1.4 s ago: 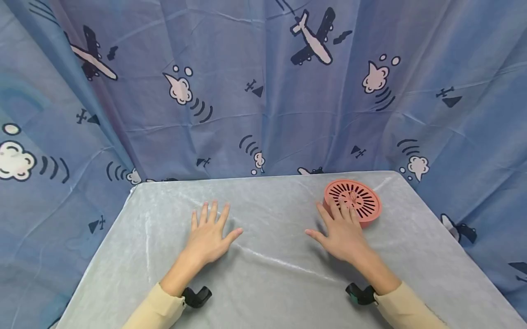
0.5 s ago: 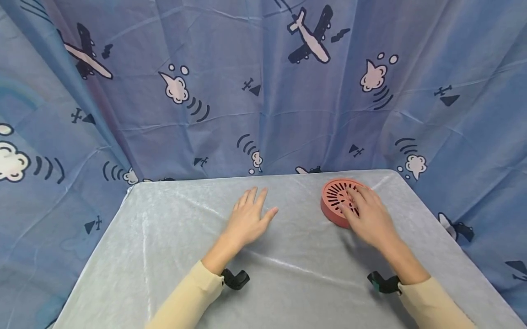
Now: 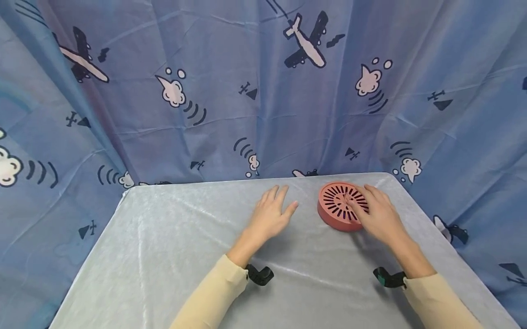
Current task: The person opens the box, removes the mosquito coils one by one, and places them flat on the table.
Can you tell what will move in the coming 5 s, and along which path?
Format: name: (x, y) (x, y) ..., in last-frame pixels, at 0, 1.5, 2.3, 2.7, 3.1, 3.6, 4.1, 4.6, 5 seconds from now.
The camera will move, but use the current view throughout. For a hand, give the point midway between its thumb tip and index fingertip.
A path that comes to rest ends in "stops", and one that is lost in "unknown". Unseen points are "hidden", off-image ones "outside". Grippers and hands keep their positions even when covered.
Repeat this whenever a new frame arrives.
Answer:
round salmon-pink box base: (344, 209) (345, 210) (345, 211) (339, 210) (327, 206) (308, 203) (287, 204) (270, 210) (267, 215)
slotted salmon-pink lid: (344, 202) (346, 202) (345, 203) (339, 202) (327, 198) (308, 195) (287, 196) (270, 203) (267, 208)
left hand: (301, 193) (332, 197) (334, 201) (329, 199) (316, 196) (297, 193) (276, 195) (259, 201) (256, 205)
right hand: (361, 193) (372, 196) (370, 198) (366, 197) (354, 193) (335, 190) (314, 193) (297, 199) (293, 205)

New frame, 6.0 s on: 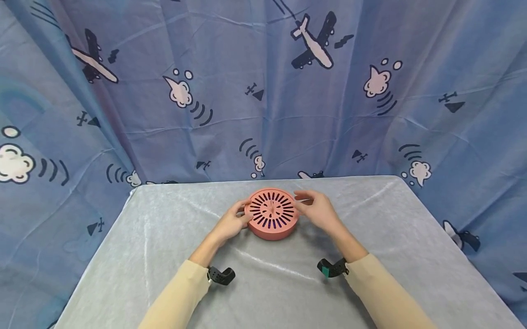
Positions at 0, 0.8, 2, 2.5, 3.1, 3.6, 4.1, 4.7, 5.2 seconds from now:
slotted salmon-pink lid: (272, 210) (271, 210) (274, 206) (288, 201) (308, 190) (314, 187) (311, 195) stops
right hand: (302, 197) (278, 202) (283, 199) (296, 193) (314, 182) (322, 179) (320, 186) (322, 188) (313, 185)

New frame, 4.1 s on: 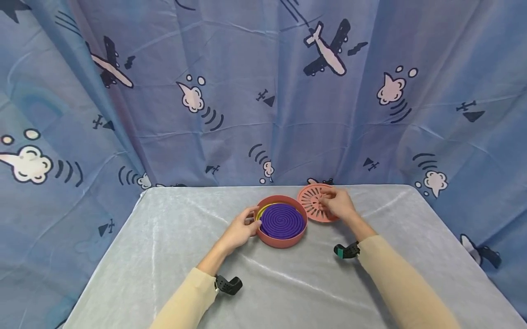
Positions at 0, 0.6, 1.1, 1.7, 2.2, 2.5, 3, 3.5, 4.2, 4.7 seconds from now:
right hand: (330, 194) (332, 196) (323, 193) (302, 196) (286, 201) (282, 204) (280, 207) (284, 205) (293, 206) (298, 206)

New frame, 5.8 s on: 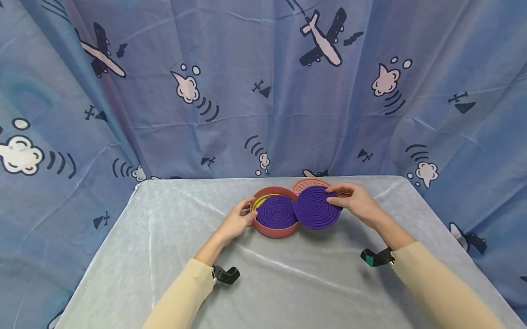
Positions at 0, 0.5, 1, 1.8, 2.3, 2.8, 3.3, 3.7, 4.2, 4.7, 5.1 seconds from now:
purple mosquito coil: (317, 207) (347, 201) (363, 202) (362, 207) stops
right hand: (335, 195) (366, 191) (382, 193) (382, 202) (390, 205) (367, 198) (332, 195) (309, 192) (289, 194) (279, 196) (278, 198)

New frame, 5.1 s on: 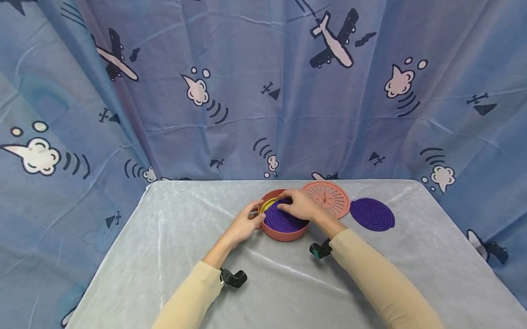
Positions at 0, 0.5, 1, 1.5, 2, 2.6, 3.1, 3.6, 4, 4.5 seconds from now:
purple mosquito coil: (286, 215) (287, 214) (286, 214) (285, 214) (291, 209) (316, 208) (347, 210) (384, 213) (409, 220) (426, 232)
right hand: (286, 201) (291, 198) (299, 202) (301, 203) (310, 199) (335, 198) (369, 201) (406, 206) (429, 215) (446, 227)

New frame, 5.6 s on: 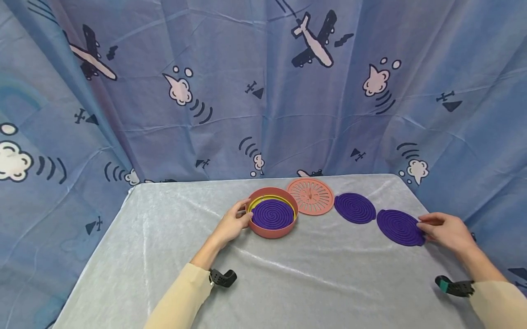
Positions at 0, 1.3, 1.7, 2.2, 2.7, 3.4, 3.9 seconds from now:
right hand: (426, 222) (342, 201) (320, 199) (301, 194) (285, 195) (274, 198) (274, 199)

